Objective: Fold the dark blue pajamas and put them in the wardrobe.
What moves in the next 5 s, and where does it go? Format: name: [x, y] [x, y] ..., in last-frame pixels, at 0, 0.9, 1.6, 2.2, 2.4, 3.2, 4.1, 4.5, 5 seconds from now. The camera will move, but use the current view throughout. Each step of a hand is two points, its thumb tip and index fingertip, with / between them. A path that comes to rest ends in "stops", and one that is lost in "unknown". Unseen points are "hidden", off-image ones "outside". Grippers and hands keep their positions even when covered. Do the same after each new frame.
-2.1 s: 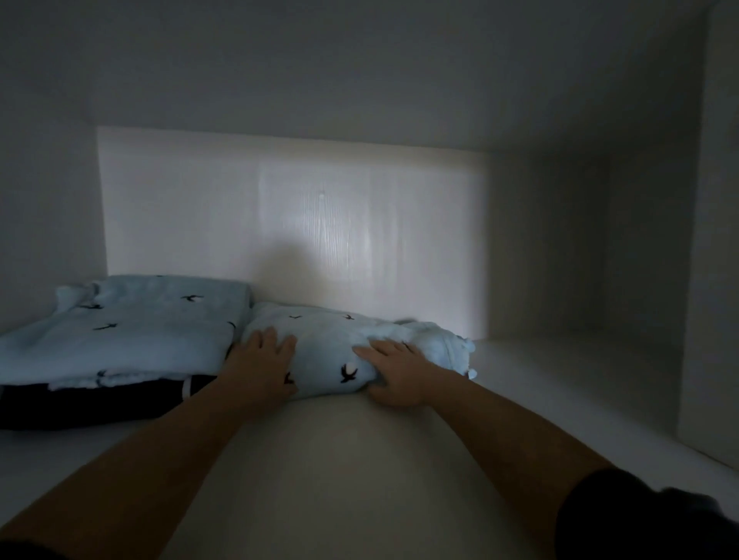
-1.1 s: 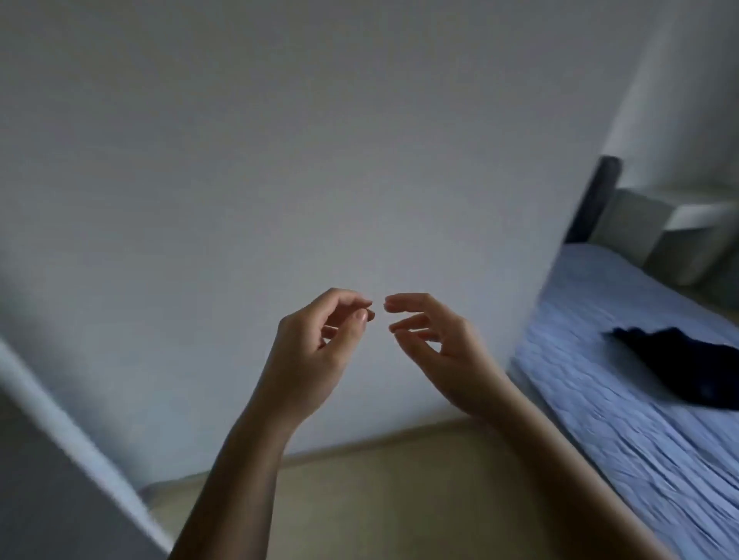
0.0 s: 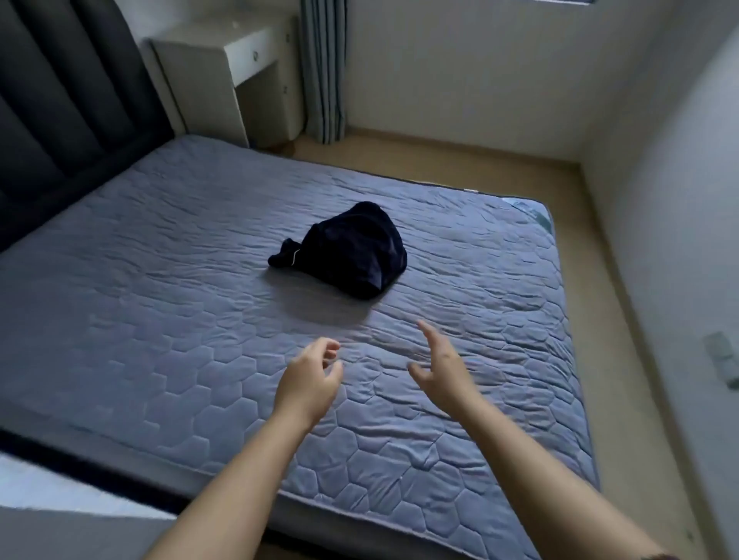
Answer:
dark blue velvet pajama top: [350, 251] [350, 251] [354, 305] [365, 324] [375, 345] [412, 411] [416, 407] [410, 335] [386, 203]
left hand: [340, 364]/[341, 353] [360, 294]/[366, 291] [355, 371]/[357, 373] [351, 344]/[350, 347] [382, 411]/[387, 410] [391, 400]/[386, 393] [356, 421]/[357, 413] [398, 257]/[403, 256] [337, 22]/outside
right hand: [407, 361]/[417, 321] [379, 376]/[395, 341] [399, 358]/[405, 355] [384, 340]/[398, 333] [393, 336]/[418, 332] [442, 398]/[443, 372] [411, 428]/[408, 431] [450, 334]/[458, 307] outside

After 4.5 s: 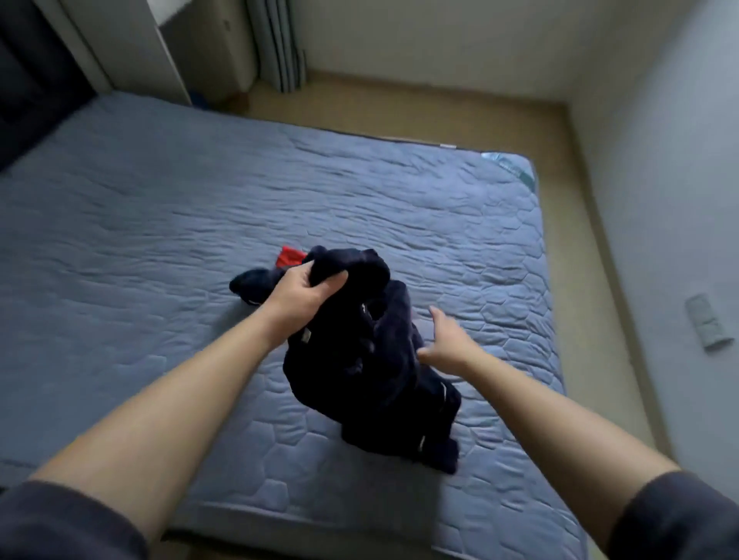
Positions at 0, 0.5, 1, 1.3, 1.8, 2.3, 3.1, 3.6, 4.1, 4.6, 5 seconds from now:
dark blue velvet pajama top: [367, 364] [276, 233] [430, 153] [485, 135] [440, 121] outside outside outside outside outside [257, 310]
left hand: [344, 275]/[348, 275] outside unknown
right hand: [417, 354]/[427, 315] outside unknown

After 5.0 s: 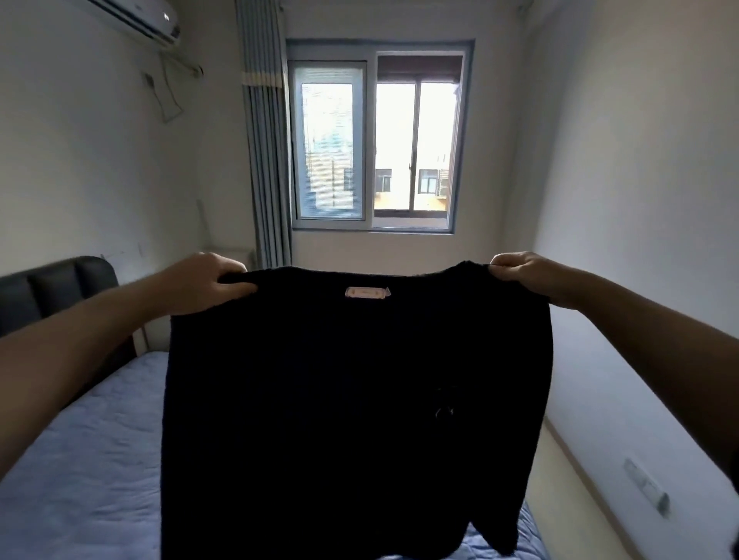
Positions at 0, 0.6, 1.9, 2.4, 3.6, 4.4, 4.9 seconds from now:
dark blue velvet pajama top: [352, 416] [366, 459] outside outside outside [275, 550] outside
left hand: [253, 286]/[238, 298] [300, 367]/[293, 368] outside outside outside outside outside/[341, 552]
right hand: [485, 270]/[489, 284] [436, 355]/[437, 362] outside outside outside outside [341, 504]/[326, 530]

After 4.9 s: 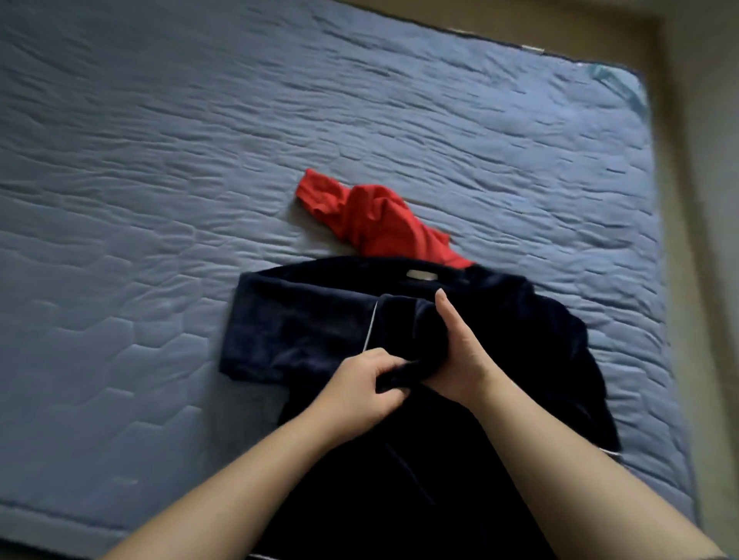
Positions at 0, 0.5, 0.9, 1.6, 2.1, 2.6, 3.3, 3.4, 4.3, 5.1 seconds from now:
dark blue velvet pajama top: [421, 398] [433, 426] [421, 414] [428, 419] [412, 398] [467, 393] [528, 367] [524, 363] [580, 347] [574, 346]
left hand: [404, 391]/[420, 371] [493, 508]/[493, 501] [362, 325]/[380, 302] [376, 353]/[360, 314] [498, 420]/[496, 380] [590, 435]/[580, 403] [639, 391]/[621, 361] [634, 386]/[624, 356] [616, 357]/[594, 327] [653, 381]/[644, 350]
right hand: [431, 291]/[387, 318] [513, 475]/[511, 470] [468, 432]/[476, 422] [502, 414]/[511, 437] [587, 449]/[603, 461] outside outside outside outside/[721, 386] outside

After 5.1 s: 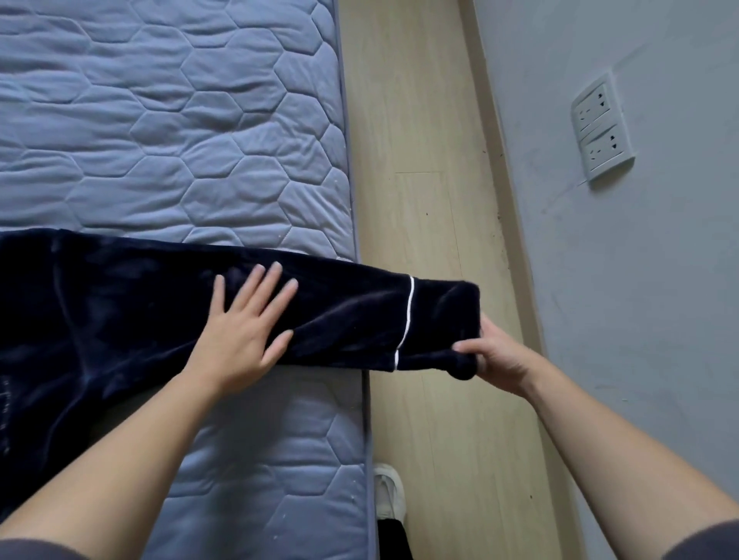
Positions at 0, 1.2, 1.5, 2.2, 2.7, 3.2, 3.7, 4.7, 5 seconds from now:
dark blue velvet pajama top: [87, 335] [104, 333] [100, 334] [89, 331] [117, 329] [9, 377] outside [17, 476] [62, 422]
left hand: [289, 328]/[288, 280] [363, 346]/[363, 306] [384, 376]/[376, 331] [352, 375]/[374, 328] [373, 374]/[406, 338] [340, 361]/[353, 338] unknown
right hand: [450, 352]/[438, 303] [401, 337]/[395, 334] [450, 347]/[445, 340] [423, 344]/[385, 347] [451, 329]/[433, 323] [429, 276]/[419, 279] unknown

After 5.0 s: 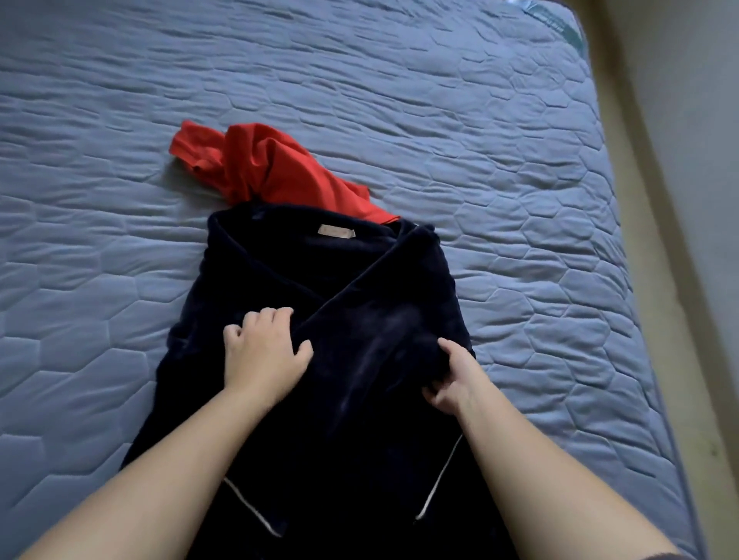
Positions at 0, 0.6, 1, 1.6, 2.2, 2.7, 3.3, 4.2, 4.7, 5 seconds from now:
dark blue velvet pajama top: [329, 387] [351, 357] [319, 372] [338, 374] [331, 357] stops
red garment: [275, 171] [275, 171] [275, 171] [275, 171] [275, 171] [276, 172] [299, 148] stops
left hand: [306, 337]/[287, 308] [427, 265]/[422, 262] [353, 324]/[344, 330] [209, 345]/[184, 358] [199, 320]/[155, 279] [267, 328]/[253, 295] [267, 332]/[254, 295] [274, 233]/[268, 207] [262, 356]/[254, 316] [211, 454]/[193, 400]
right hand: [429, 336]/[420, 338] [483, 363]/[488, 354] [492, 334]/[489, 336] [250, 288]/[268, 261] [241, 202]/[255, 197] [303, 200]/[311, 192] [296, 215]/[301, 177] [384, 266]/[396, 234] [366, 357]/[372, 316] [359, 452]/[352, 408]

